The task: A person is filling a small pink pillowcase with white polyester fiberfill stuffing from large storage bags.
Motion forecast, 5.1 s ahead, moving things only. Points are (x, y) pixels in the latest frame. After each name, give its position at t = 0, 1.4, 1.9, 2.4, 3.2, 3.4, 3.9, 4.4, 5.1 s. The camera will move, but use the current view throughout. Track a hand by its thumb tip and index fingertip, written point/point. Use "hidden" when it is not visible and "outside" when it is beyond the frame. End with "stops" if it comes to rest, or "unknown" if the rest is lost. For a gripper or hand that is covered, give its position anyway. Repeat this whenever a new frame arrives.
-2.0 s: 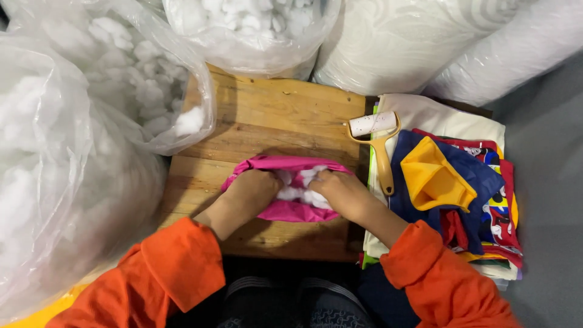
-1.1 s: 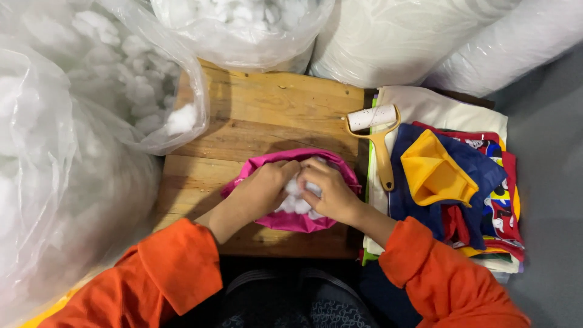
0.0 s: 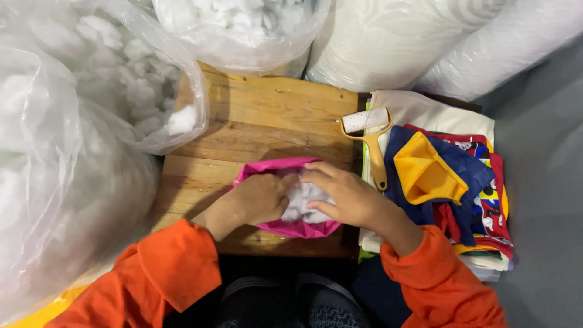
pink pillowcase: (290, 197) (301, 189) (303, 202) (289, 205) stops
left hand: (285, 200)/(287, 187) (288, 207)/(279, 192) (278, 193)/(281, 165) (299, 212)/(297, 207) (282, 218)/(287, 202) (275, 203)/(268, 195) (290, 213)/(292, 206) (292, 207)/(296, 202) (299, 213)/(294, 211)
right hand: (309, 204)/(302, 180) (299, 240)/(308, 212) (268, 204)/(270, 210) (321, 204)/(330, 208) (313, 209)/(296, 195) (314, 217)/(319, 207) (312, 244)/(306, 213) (315, 248)/(316, 215) (312, 218)/(311, 200)

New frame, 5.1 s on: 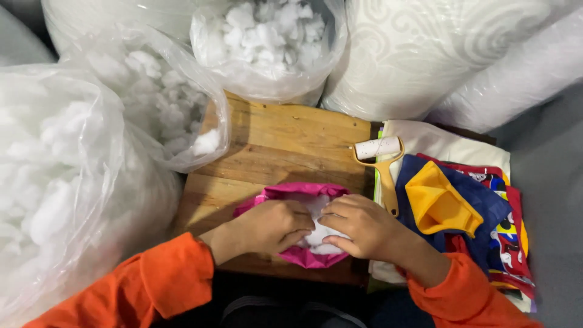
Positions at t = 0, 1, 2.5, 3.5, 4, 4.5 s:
pink pillowcase: (301, 222) (299, 229) (296, 222) (292, 213) (295, 222) (294, 235)
handful of white fiberfill stuffing: hidden (274, 73) (308, 226) (311, 219) (305, 223) (303, 217)
left hand: (310, 235)/(305, 233) (261, 74)/(263, 64) (287, 231)/(284, 226) (296, 239)/(319, 184) (273, 220)/(275, 221) (283, 221)/(288, 203)
right hand: (322, 241)/(322, 223) (279, 82)/(268, 66) (319, 234)/(305, 223) (312, 225)/(310, 206) (332, 232)/(325, 228) (330, 227)/(332, 211)

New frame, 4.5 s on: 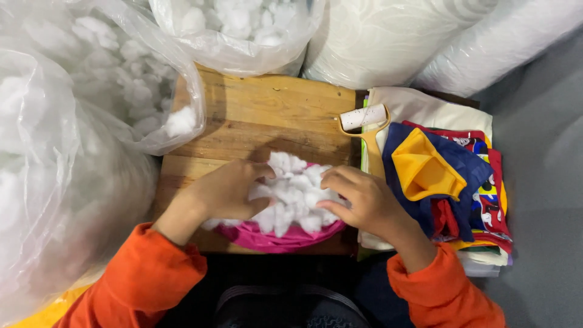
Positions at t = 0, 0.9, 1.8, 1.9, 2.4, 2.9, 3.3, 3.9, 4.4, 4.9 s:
pink pillowcase: (281, 214) (285, 217) (284, 194) (289, 195) (273, 193) (285, 195) (280, 205) (286, 197) (288, 172) (285, 161)
handful of white fiberfill stuffing: (290, 195) (294, 227) (297, 192) (299, 197) (287, 188) (305, 189) (294, 198) (294, 193) (295, 173) (294, 159)
left hand: (268, 200)/(273, 182) (285, 236)/(279, 223) (275, 197)/(275, 175) (278, 214)/(278, 189) (281, 218)/(278, 201) (296, 212)/(292, 190) (284, 276)/(292, 215) (271, 208)/(268, 203) (280, 200)/(278, 162) (284, 167)/(285, 162)
right hand: (318, 203)/(319, 187) (306, 238)/(309, 231) (330, 210)/(320, 184) (333, 202)/(328, 186) (287, 237)/(295, 222) (306, 248)/(308, 211) (309, 261)/(297, 216) (313, 211)/(313, 202) (319, 208)/(305, 191) (304, 186)/(294, 171)

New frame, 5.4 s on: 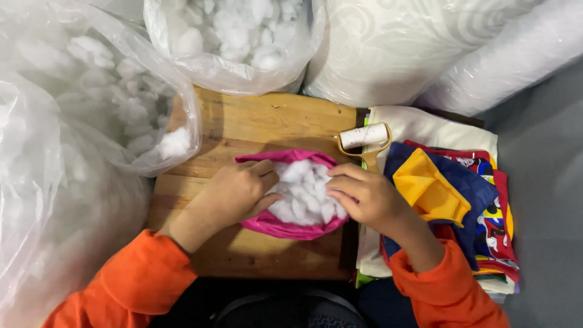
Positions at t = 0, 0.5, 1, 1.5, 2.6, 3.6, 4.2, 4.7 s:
pink pillowcase: (293, 194) (283, 194) (295, 191) (296, 193) (290, 196) (302, 191) (299, 181) (301, 175)
handful of white fiberfill stuffing: (302, 192) (294, 192) (296, 191) (300, 179) (303, 194) (308, 187) (303, 183) (300, 172)
left hand: (278, 199)/(270, 186) (272, 193)/(269, 191) (282, 207)/(278, 198) (268, 264)/(269, 213) (305, 211)/(309, 171) (274, 171)/(261, 128) (260, 145)/(256, 160) (264, 155)/(250, 140)
right hand: (331, 193)/(327, 188) (304, 209)/(308, 208) (298, 199)/(293, 177) (288, 260)/(285, 221) (314, 199)/(301, 184) (345, 166)/(339, 162) (355, 159)/(342, 169) (358, 176)/(364, 167)

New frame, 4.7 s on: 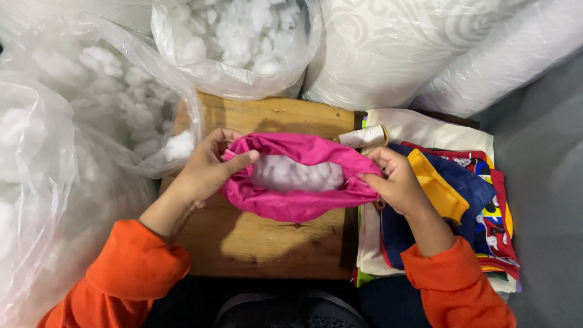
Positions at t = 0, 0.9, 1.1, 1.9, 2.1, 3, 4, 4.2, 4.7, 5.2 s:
pink pillowcase: (299, 177) (290, 174) (293, 162) (279, 206) (280, 211) (275, 188) (274, 191) (276, 190) (277, 187) (281, 193)
handful of white fiberfill stuffing: (297, 174) (290, 195) (288, 174) hidden hidden hidden hidden hidden hidden hidden
left hand: (262, 158)/(249, 144) (239, 173)/(248, 161) (237, 141)/(250, 139) (240, 248)/(229, 226) (289, 212)/(298, 199) (273, 181)/(274, 147) (258, 166)/(246, 139) (276, 176)/(273, 152) (250, 157)/(242, 134) (253, 155)/(242, 133)
right hand: (354, 177)/(359, 168) (345, 199)/(331, 168) (359, 175)/(337, 152) (341, 240)/(339, 221) (318, 217)/(308, 189) (293, 188)/(290, 156) (292, 171)/(289, 146) (283, 180)/(277, 157) (305, 160)/(302, 145) (317, 149)/(312, 134)

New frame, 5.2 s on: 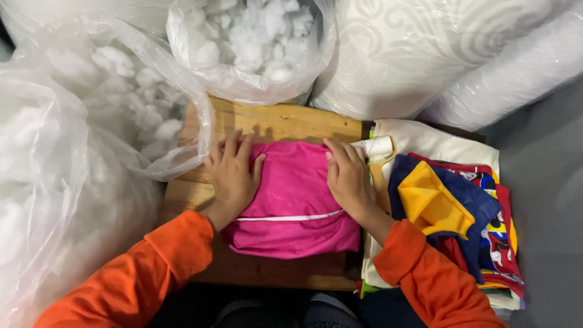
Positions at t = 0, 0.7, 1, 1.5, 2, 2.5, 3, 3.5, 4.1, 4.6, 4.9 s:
pink pillowcase: (290, 198) (291, 196) (285, 195) (307, 190) (285, 188) (287, 190) (288, 189) (290, 190) (300, 161) (306, 164) (309, 156)
handful of white fiberfill stuffing: hidden hidden hidden hidden hidden hidden hidden hidden (302, 169) (308, 171) (311, 158)
left hand: (263, 158)/(253, 135) (289, 193)/(281, 159) (260, 174)/(233, 144) (275, 147)/(302, 150) (291, 216)/(296, 170) (286, 186)/(278, 149) (287, 189)/(282, 156) (250, 266)/(247, 196) (257, 145)/(258, 141) (247, 141)/(255, 144) (257, 141)/(264, 131)
right hand: (328, 155)/(323, 140) (311, 170)/(313, 143) (308, 180)/(306, 156) (299, 188)/(315, 160) (330, 183)/(346, 162) (302, 178)/(309, 144) (304, 183)/(296, 159) (330, 244)/(325, 204) (361, 146)/(353, 140) (367, 136)/(360, 145) (358, 150)/(362, 135)

